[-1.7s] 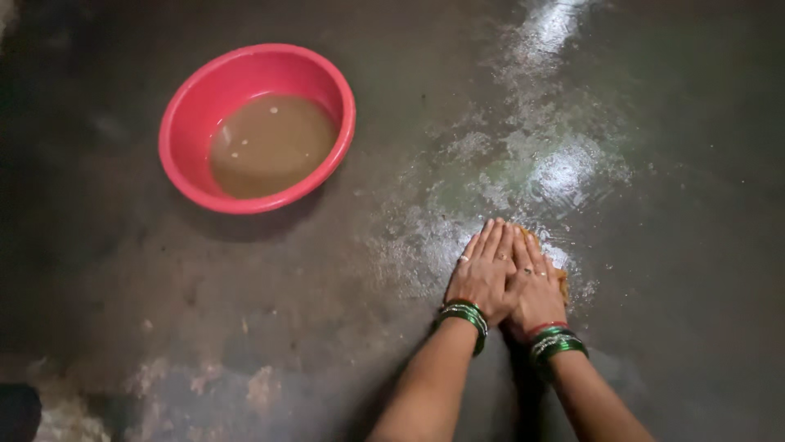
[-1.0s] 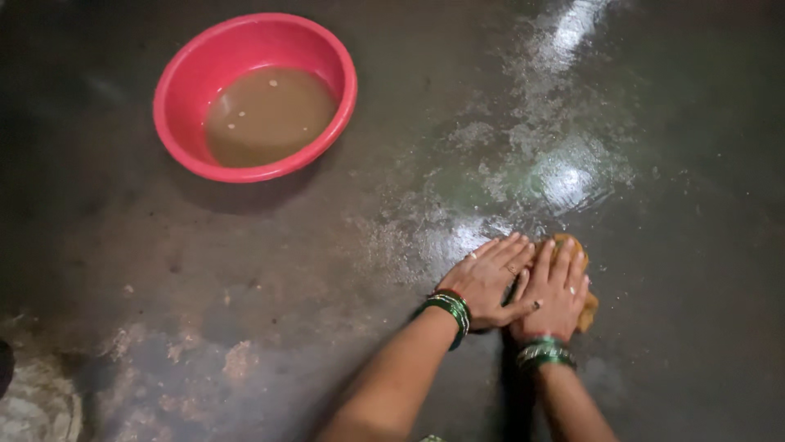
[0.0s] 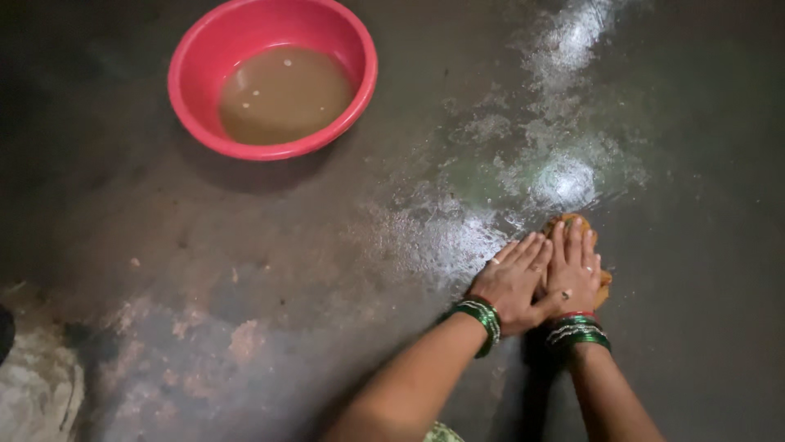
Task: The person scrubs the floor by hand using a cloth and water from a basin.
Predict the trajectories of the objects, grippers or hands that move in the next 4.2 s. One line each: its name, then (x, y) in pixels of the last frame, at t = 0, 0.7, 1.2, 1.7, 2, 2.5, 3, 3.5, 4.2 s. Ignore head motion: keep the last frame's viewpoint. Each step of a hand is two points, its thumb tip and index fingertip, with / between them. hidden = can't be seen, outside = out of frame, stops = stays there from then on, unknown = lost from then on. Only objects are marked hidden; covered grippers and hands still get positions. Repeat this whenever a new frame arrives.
orange cloth: (577, 255) (532, 276) (484, 222) (480, 320) (455, 283) (444, 271) (417, 216) stops
left hand: (563, 294)/(544, 238) (492, 284)/(471, 223) (493, 276)/(461, 219) (484, 297)/(451, 241) (468, 287)/(435, 236) (430, 290)/(395, 237) (354, 223)/(294, 189) (316, 203)/(259, 165) (285, 158)/(277, 135)
right hand: (537, 258)/(557, 223) (504, 289)/(519, 248) (466, 239)/(476, 204) (445, 344)/(445, 308) (414, 301)/(416, 256) (419, 284)/(430, 248) (357, 223)/(361, 181) (321, 202)/(320, 147) (309, 156)/(296, 144)

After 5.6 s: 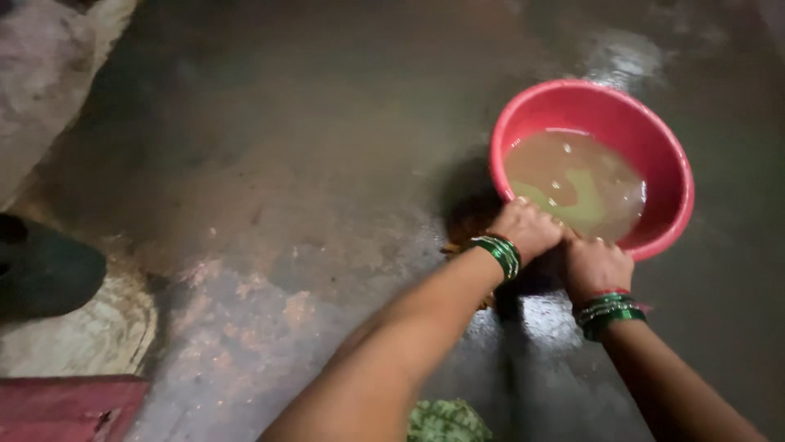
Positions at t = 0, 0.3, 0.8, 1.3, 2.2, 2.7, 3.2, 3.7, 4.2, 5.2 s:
orange cloth: (466, 246) (466, 246) (466, 246) (466, 246) (409, 187) (306, 174) (308, 148) (303, 123) (244, 110) (272, 127)
red plastic basin: (591, 172) (679, 237) (697, 249) (659, 273) (659, 273) hidden hidden hidden hidden hidden
left hand: (549, 228)/(547, 228) (618, 274)/(615, 274) (629, 286)/(629, 284) (529, 278)/(552, 222) (436, 211)/(415, 179) (311, 183)/(280, 172) (295, 170)/(276, 157) (285, 157)/(266, 139) (245, 146)/(220, 139) (234, 153)/(208, 141)
right hand: (573, 251)/(563, 235) (639, 306)/(630, 289) (648, 316)/(638, 288) (528, 289)/(552, 243) (441, 201)/(428, 186) (351, 177)/(347, 142) (319, 190)/(317, 153) (320, 144)/(321, 117) (265, 170)/(240, 142) (240, 187)/(220, 165)

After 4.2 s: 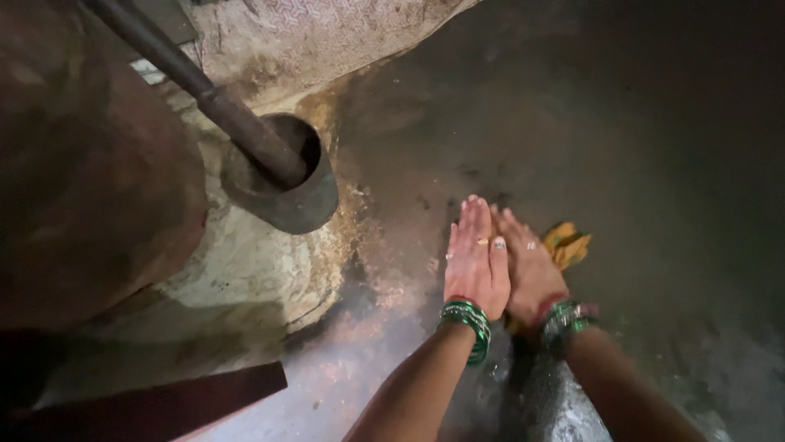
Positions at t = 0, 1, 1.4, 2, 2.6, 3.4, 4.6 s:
orange cloth: (554, 255) (559, 271) (560, 276) (369, 202) (395, 261) hidden (441, 206)
left hand: (497, 241)/(477, 201) (479, 241)/(464, 200) (428, 273)/(408, 232) (381, 265)/(349, 221) (334, 277)/(311, 237) (332, 294)/(295, 242) (435, 252)/(415, 210)
right hand: (488, 269)/(491, 214) (445, 250)/(447, 210) (557, 322)/(556, 281) (382, 234)/(361, 188) (403, 277)/(400, 237) (347, 339)/(328, 293) (438, 226)/(444, 189)

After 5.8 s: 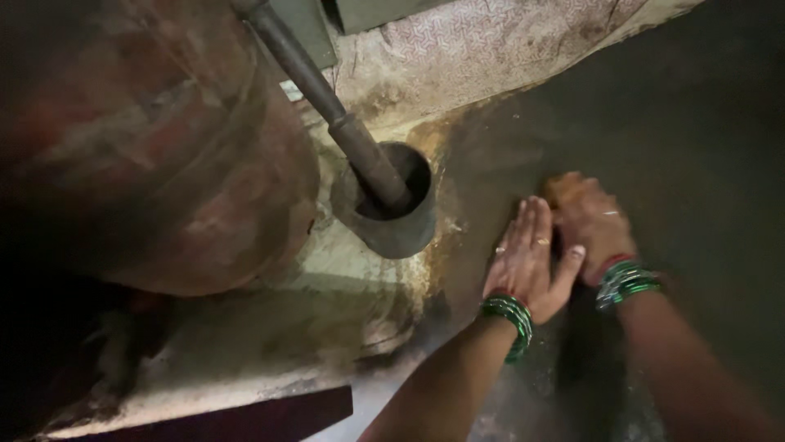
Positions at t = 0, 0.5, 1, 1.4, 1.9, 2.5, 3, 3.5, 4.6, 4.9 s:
orange cloth: (567, 199) (607, 392) outside outside hidden hidden outside outside outside outside
left hand: (575, 246)/(533, 197) (570, 342)/(547, 277) outside outside/(592, 419) outside/(567, 387) outside outside outside outside outside
right hand: (558, 218)/(563, 181) (516, 342)/(541, 284) outside outside outside/(531, 430) outside outside outside outside outside

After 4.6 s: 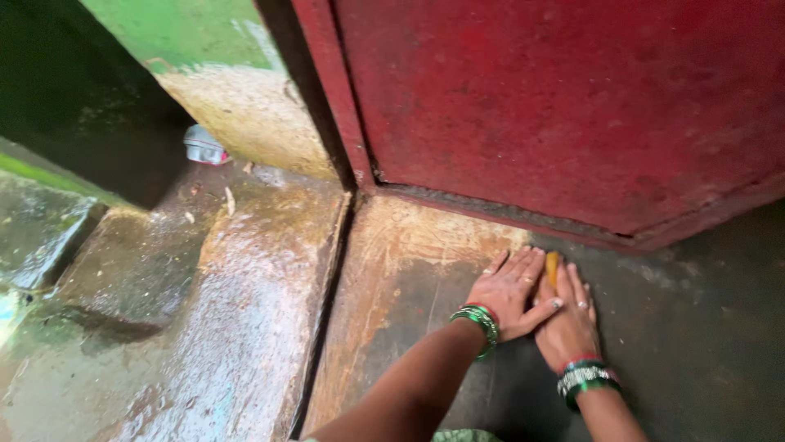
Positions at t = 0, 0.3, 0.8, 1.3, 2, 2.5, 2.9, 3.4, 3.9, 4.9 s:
orange cloth: (552, 273) (533, 260) (501, 239) hidden hidden (398, 210) (497, 238) (632, 276) (647, 292) (680, 329)
left hand: (558, 305)/(538, 250) (532, 299)/(514, 245) (499, 263)/(472, 215) (450, 257)/(423, 214) (415, 252)/(386, 213) (426, 232)/(384, 206) (473, 248)/(438, 209) (518, 277)/(488, 227) (569, 273)/(541, 231) (684, 342)/(664, 286)
right hand: (540, 305)/(547, 265) (489, 330)/(488, 295) (487, 270)/(491, 236) (418, 257)/(420, 216) (386, 270)/(379, 232) (401, 241)/(393, 208) (451, 240)/(450, 208) (617, 282)/(630, 267) (524, 274)/(537, 235) (614, 334)/(654, 303)

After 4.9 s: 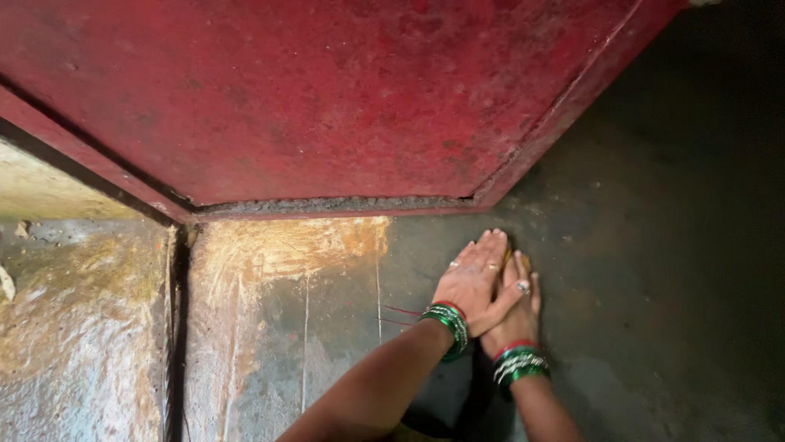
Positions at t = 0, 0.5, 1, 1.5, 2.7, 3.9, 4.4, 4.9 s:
orange cloth: (522, 268) (677, 323) (694, 406) (621, 280) (695, 435) outside outside outside
left hand: (522, 285)/(499, 233) (570, 305)/(547, 242) (614, 368)/(606, 298) (621, 343)/(613, 278) (636, 345)/(631, 283) outside/(591, 417) outside/(649, 416) outside/(638, 406)
right hand: (473, 291)/(498, 251) (653, 334)/(677, 311) (661, 408)/(688, 400) (594, 293)/(620, 265) (642, 434)/(700, 423) outside outside outside

